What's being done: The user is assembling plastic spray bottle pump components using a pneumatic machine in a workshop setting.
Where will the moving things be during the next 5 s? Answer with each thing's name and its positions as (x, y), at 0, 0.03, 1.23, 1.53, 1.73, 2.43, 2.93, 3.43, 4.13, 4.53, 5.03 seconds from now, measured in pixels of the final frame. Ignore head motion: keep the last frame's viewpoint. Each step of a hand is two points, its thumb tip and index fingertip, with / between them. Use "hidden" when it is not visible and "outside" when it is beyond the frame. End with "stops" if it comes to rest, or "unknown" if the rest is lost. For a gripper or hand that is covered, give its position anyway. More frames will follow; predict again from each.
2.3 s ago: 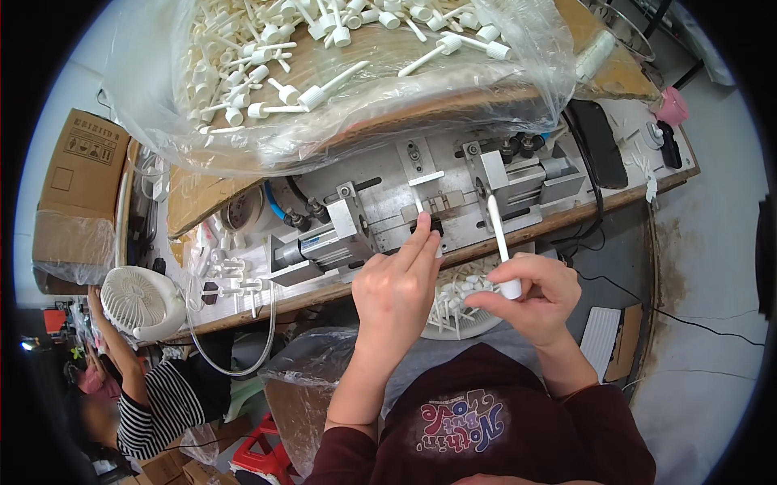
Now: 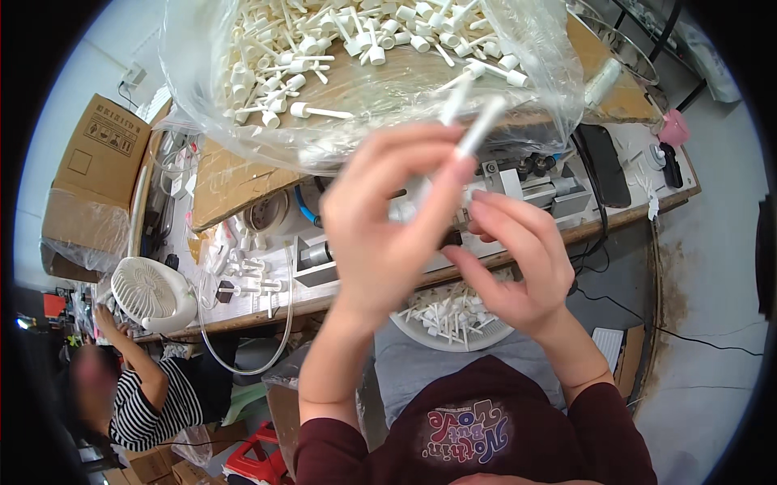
white plastic capped stem: (478, 131) (491, 149) (440, 219) (442, 265) hidden hidden hidden hidden hidden hidden hidden
white plastic capped stem: (454, 103) (471, 122) (399, 251) (419, 253) (440, 245) (439, 221) (434, 223) hidden hidden hidden hidden
white plastic capped stem: hidden hidden hidden hidden hidden (566, 103) (664, 177) hidden hidden hidden hidden
handful of white plastic capped stems: hidden hidden hidden hidden hidden hidden hidden hidden (356, 11) (334, 18) (342, 53)
left hand: (445, 158)/(442, 146) (461, 182)/(460, 167) (419, 291)/(408, 261) (430, 295)/(423, 265) (447, 284)/(442, 259) (452, 269)/(450, 250) (446, 268)/(446, 248) (458, 326)/(442, 278) (456, 341)/(450, 308) (465, 355)/(453, 305) (455, 326)/(452, 284)
right hand: (452, 249)/(466, 216) (453, 252)/(469, 221) (452, 270)/(452, 257) (305, 105)/(300, 98) (293, 86)/(285, 83) (576, 92)/(559, 85) (657, 167)/(658, 170) (648, 151)/(660, 144) (294, 61)/(321, 9) (290, 52)/(324, 4) (347, 74)/(325, 46)

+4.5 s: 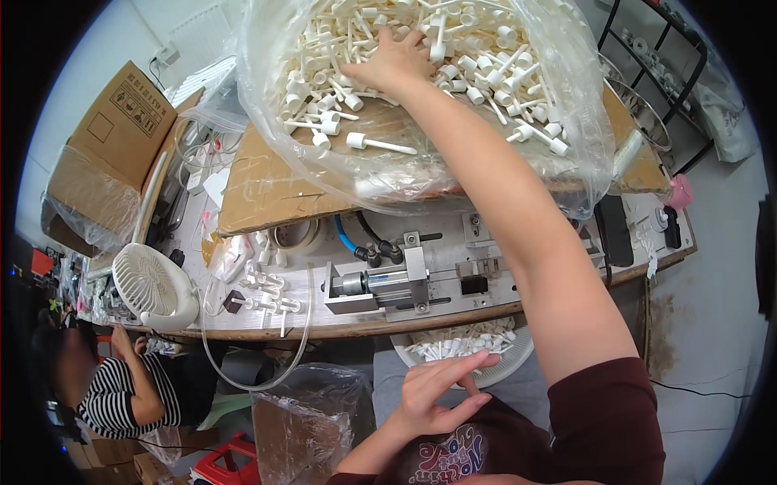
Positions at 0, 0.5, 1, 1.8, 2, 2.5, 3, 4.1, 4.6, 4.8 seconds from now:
handful of white plastic capped stems: (395, 48) (400, 87) (468, 125) (493, 136) (493, 136) (493, 136) (493, 136) hidden hidden hidden
white plastic capped stem: hidden hidden hidden (498, 263) (479, 277) (470, 265) (469, 265) hidden hidden hidden
white plastic capped stem: hidden hidden hidden (416, 133) (427, 148) (447, 242) (454, 279) (469, 266) (470, 269) (475, 335)
white plastic capped stem: hidden hidden hidden (511, 144) (511, 144) (511, 144) (511, 144) (497, 162) (492, 274) (472, 280)
left hand: (483, 392)/(483, 346) (479, 365)/(489, 328) (453, 162)/(446, 128) (440, 145)/(426, 116) (439, 167)/(428, 121) (445, 284)/(452, 258) (457, 318)/(459, 295) (475, 312)/(478, 293) (474, 318)/(478, 297) (470, 365)/(476, 345)
right hand: (346, 73)/(386, 32) (400, 109)/(383, 76) (477, 151)/(456, 108) (503, 304)/(503, 280) (488, 324)/(484, 305) (481, 311)/(474, 294) (480, 312)/(476, 296) (488, 182)/(502, 158) (504, 313)/(502, 288) (491, 325)/(485, 300)

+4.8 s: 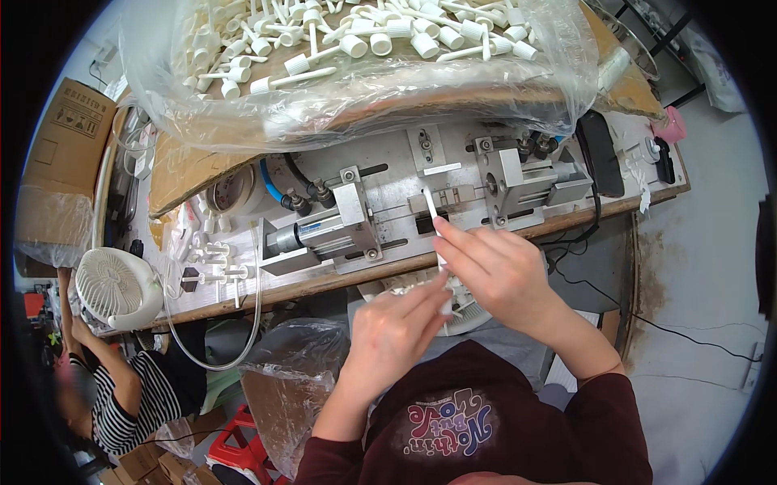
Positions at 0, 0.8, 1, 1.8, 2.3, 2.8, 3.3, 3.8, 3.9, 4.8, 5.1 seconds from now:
white plastic capped stem: hidden hidden hidden (382, 35) (413, 6) (417, 239) (428, 229) (426, 202) (426, 202) hidden hidden
white plastic capped stem: hidden hidden hidden hidden outside (544, 189) (560, 223) (558, 216) (554, 216) (428, 205) (428, 203)
white plastic capped stem: hidden hidden hidden hidden hidden (501, 204) (507, 224) (506, 220) (504, 218) (498, 235) (502, 236)
left hand: (441, 317)/(445, 294) (467, 342)/(467, 303) (466, 342)/(469, 293) (458, 338)/(449, 281) (443, 308)/(375, 230) (417, 268)/(407, 245) (440, 265)/(430, 238) (442, 254)/(439, 228) stops
right hand: (460, 269)/(448, 240) (439, 253)/(436, 225) (408, 70)/(415, 29) (390, 38)/(374, 21) (476, 7)/outside (529, 218)/(524, 182) (543, 247)/(545, 207) (542, 242)/(542, 201) (537, 240)/(538, 200) (493, 260)/(482, 229) (499, 262)/(484, 232)

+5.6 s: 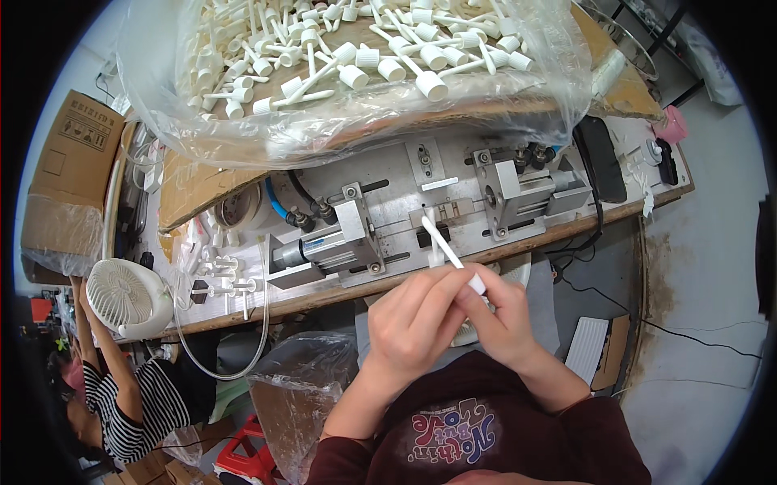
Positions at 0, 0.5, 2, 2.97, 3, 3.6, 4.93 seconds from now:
white plastic capped stem: (453, 257) (429, 217) hidden hidden hidden hidden hidden
white plastic capped stem: hidden hidden (469, 234) (488, 277) (484, 283) (429, 216) hidden
white plastic capped stem: hidden hidden (524, 241) (528, 236) (521, 238) (531, 243) (430, 209)
left hand: (462, 292)/(464, 268) (436, 272)/(439, 250) (431, 280)/(429, 255) (470, 301)/(465, 267) (477, 309)/(471, 274) (443, 269)/(441, 244) (441, 268)/(440, 245)
right hand: (450, 294)/(446, 270) (431, 67)/(445, 32) (494, 239)/(474, 211) (512, 232)/(490, 231) (503, 234)/(482, 235) (544, 231)/(505, 251) (393, 65)/(386, 26)

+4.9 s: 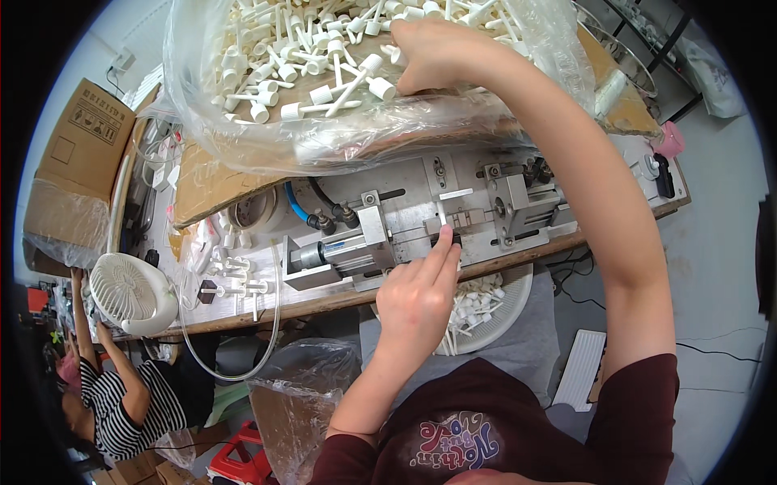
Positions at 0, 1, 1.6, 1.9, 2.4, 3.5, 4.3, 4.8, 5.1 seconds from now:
white plastic capped stem: hidden (488, 254) (440, 242) (442, 224) (441, 224) hidden hidden hidden hidden
white plastic capped stem: hidden hidden (530, 252) (531, 264) (519, 271) (443, 226) (458, 314) hidden hidden
white plastic capped stem: hidden (498, 258) (525, 266) (532, 277) (537, 273) (538, 260) (443, 230) (442, 222) (447, 249)
left hand: (452, 274)/(452, 253) (462, 278)/(456, 239) (448, 278)/(449, 250) (449, 276)/(453, 252) (458, 280)/(455, 254) (452, 273)/(454, 254) (457, 342)/(459, 323) (474, 356)/(470, 329) (472, 361)/(470, 336)
right hand: (412, 80)/(406, 42) (464, 252)/(459, 244) (516, 240)/(509, 251) (526, 238)/(517, 267) (520, 242)/(512, 273) (520, 306)/(533, 254) (463, 278)/(457, 260) (456, 277)/(455, 262) (376, 111)/(390, 74)

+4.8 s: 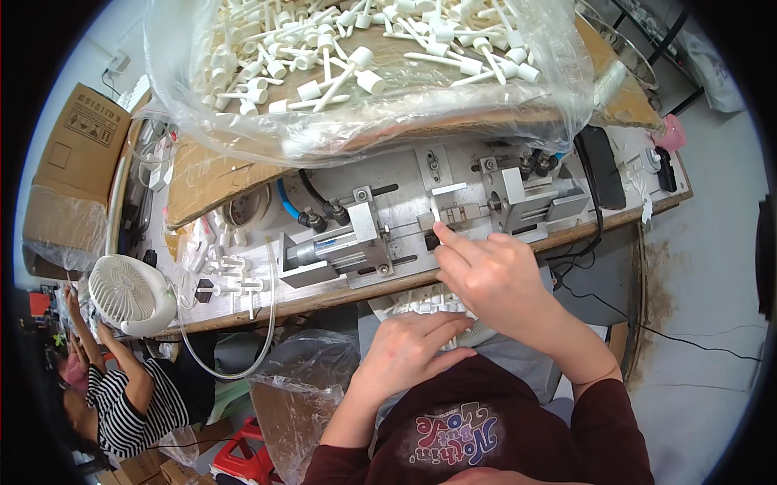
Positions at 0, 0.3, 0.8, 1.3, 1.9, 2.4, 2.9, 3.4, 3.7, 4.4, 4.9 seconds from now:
white plastic capped stem: (437, 217) (443, 244) hidden hidden hidden hidden hidden hidden hidden hidden hidden
white plastic capped stem: hidden hidden (322, 105) (367, 119) (425, 268) (437, 219) (437, 219) hidden hidden hidden hidden
white plastic capped stem: hidden hidden hidden hidden (507, 225) (534, 251) (524, 264) (454, 251) (439, 222) (440, 234) hidden
white plastic capped stem: hidden hidden hidden hidden (492, 276) (568, 251) (546, 234) (518, 236) (512, 254) (495, 269) (448, 251)
left hand: (471, 353)/(467, 325) (469, 358)/(466, 333) (467, 358)/(463, 337) (438, 325)/(431, 290) (430, 314)/(419, 273) (451, 270)/(451, 250) (450, 270)/(450, 248) (460, 294)/(460, 268) (451, 270)/(449, 253) (471, 312)/(476, 284) (449, 294)/(452, 267)
right hand: (451, 273)/(450, 258) (365, 105)/(379, 67) (333, 101)/(335, 87) (403, 148)/(389, 124) (502, 249)/(479, 224) (537, 238)/(518, 237) (530, 243)/(511, 251) (509, 240)/(488, 255) (523, 247)/(499, 268) (490, 275)/(483, 270) (493, 257)/(476, 256)

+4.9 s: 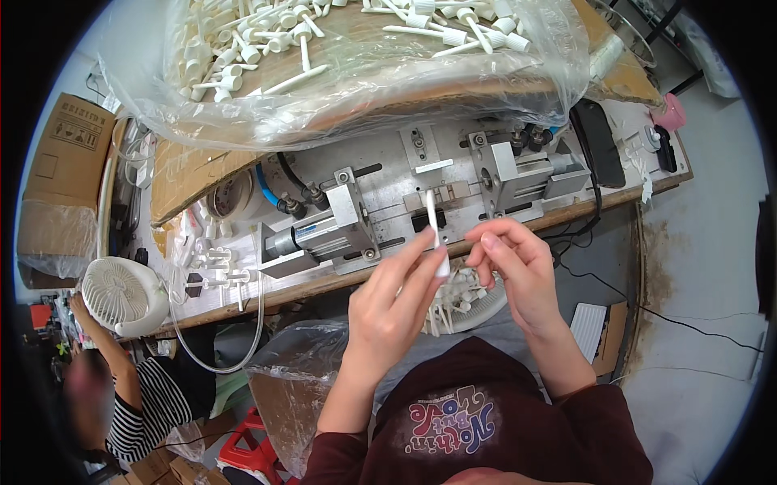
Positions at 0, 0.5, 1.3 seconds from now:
white plastic capped stem: (436, 233) (424, 198) hidden
left hand: (439, 278)/(440, 250) (432, 254)/(435, 231) (461, 324)/(461, 287)
right hand: (484, 238)/(466, 238) (480, 254)/(468, 249) (541, 32)/outside

